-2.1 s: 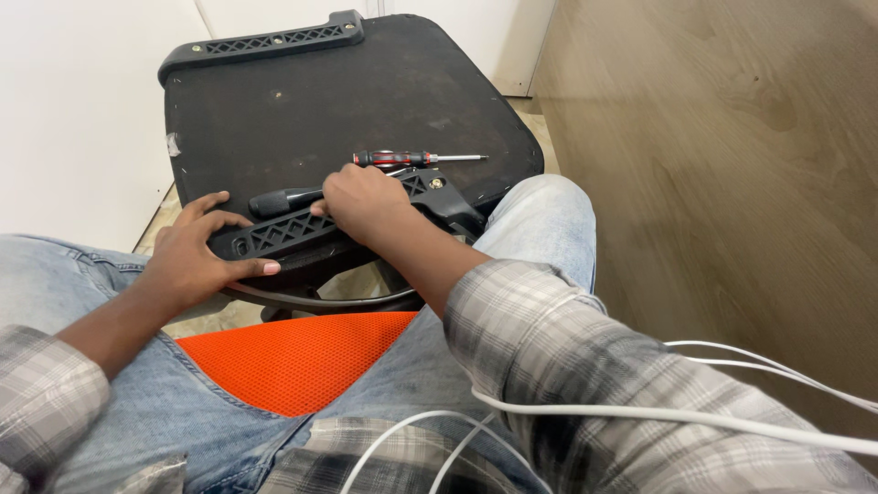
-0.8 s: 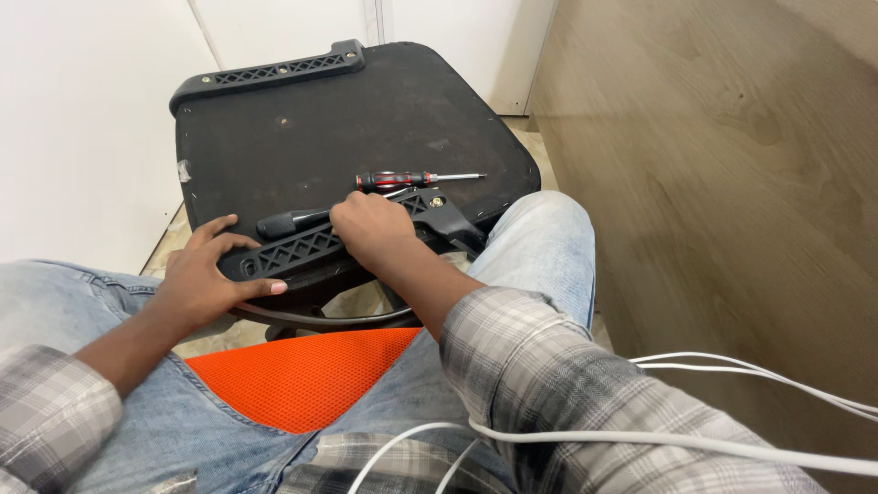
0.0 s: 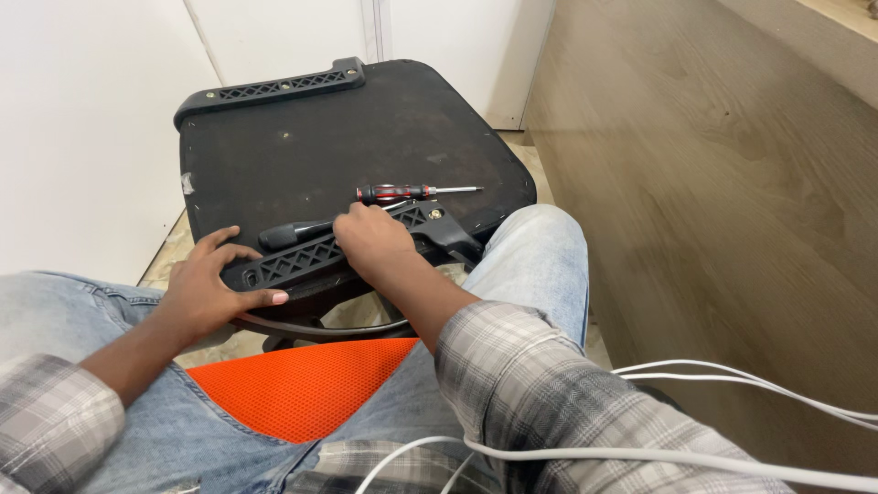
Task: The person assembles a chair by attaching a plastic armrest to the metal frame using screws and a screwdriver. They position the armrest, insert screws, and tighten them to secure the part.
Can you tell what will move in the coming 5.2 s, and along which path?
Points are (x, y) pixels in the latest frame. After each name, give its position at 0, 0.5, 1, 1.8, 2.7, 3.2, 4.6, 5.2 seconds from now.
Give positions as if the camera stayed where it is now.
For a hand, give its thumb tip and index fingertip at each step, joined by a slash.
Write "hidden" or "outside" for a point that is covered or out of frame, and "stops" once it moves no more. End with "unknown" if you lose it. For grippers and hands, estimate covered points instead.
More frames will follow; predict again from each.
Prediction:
black plastic lattice armrest: (324, 252) (323, 255) (320, 256) (324, 254) (324, 252) (319, 256) (302, 253) (312, 251)
left hand: (283, 304)/(254, 265) (283, 303)/(254, 261) (285, 304)/(253, 263) (283, 302)/(254, 261) (284, 301)/(258, 257) (285, 302)/(257, 259) (269, 271)/(224, 236) (271, 259)/(236, 224)
right hand: (345, 246)/(347, 240) (355, 250)/(347, 238) (329, 249)/(350, 241) (339, 249)/(347, 238) (332, 239)/(350, 235) (331, 245)/(349, 233) (309, 242)/(325, 244) (332, 250)/(324, 232)

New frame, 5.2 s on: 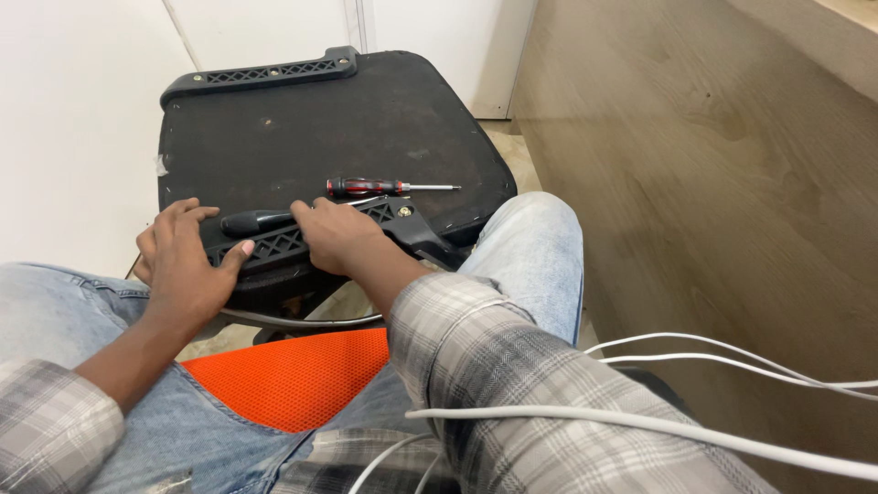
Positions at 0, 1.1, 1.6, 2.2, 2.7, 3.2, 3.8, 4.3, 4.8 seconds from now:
black plastic lattice armrest: (294, 243) (284, 247) (280, 244) (284, 240) (289, 242) (323, 230) (333, 230) stops
left hand: (251, 252)/(213, 217) (251, 255)/(225, 225) (256, 246)/(249, 227) (260, 243)/(252, 225) (270, 245)/(262, 225) (275, 248)/(266, 230) (271, 248)/(262, 228) (191, 252)/(192, 238) (212, 262)/(208, 249)
right hand: (314, 242)/(306, 223) (308, 238)/(307, 234) (287, 243)/(302, 220) (297, 233)/(310, 225) (297, 237)/(311, 216) (342, 195)/(349, 189) (407, 195)/(390, 190) (404, 186)/(389, 174) (400, 176)/(390, 172)

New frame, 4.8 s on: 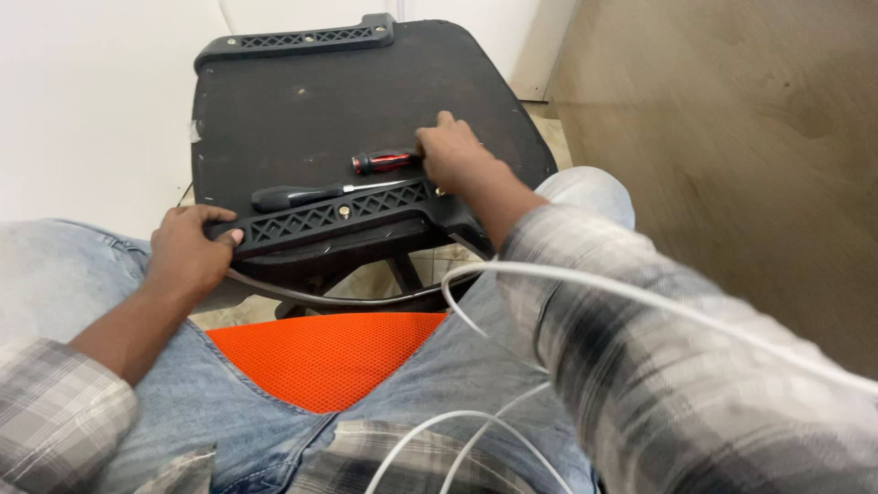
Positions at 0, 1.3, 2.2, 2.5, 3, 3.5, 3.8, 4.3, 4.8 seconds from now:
left hand: (238, 237)/(234, 223) (225, 251)/(217, 229) (231, 257)/(228, 225) (230, 251)/(232, 232) (227, 249)/(216, 233) (221, 252)/(216, 234) (223, 252)/(213, 227) (215, 244)/(198, 214) (215, 243)/(206, 219)
right hand: (432, 159)/(421, 154) (231, 250)/(218, 236) (221, 259)/(234, 242) (206, 243)/(243, 246) (219, 250)/(201, 223) (226, 260)/(217, 239) stops

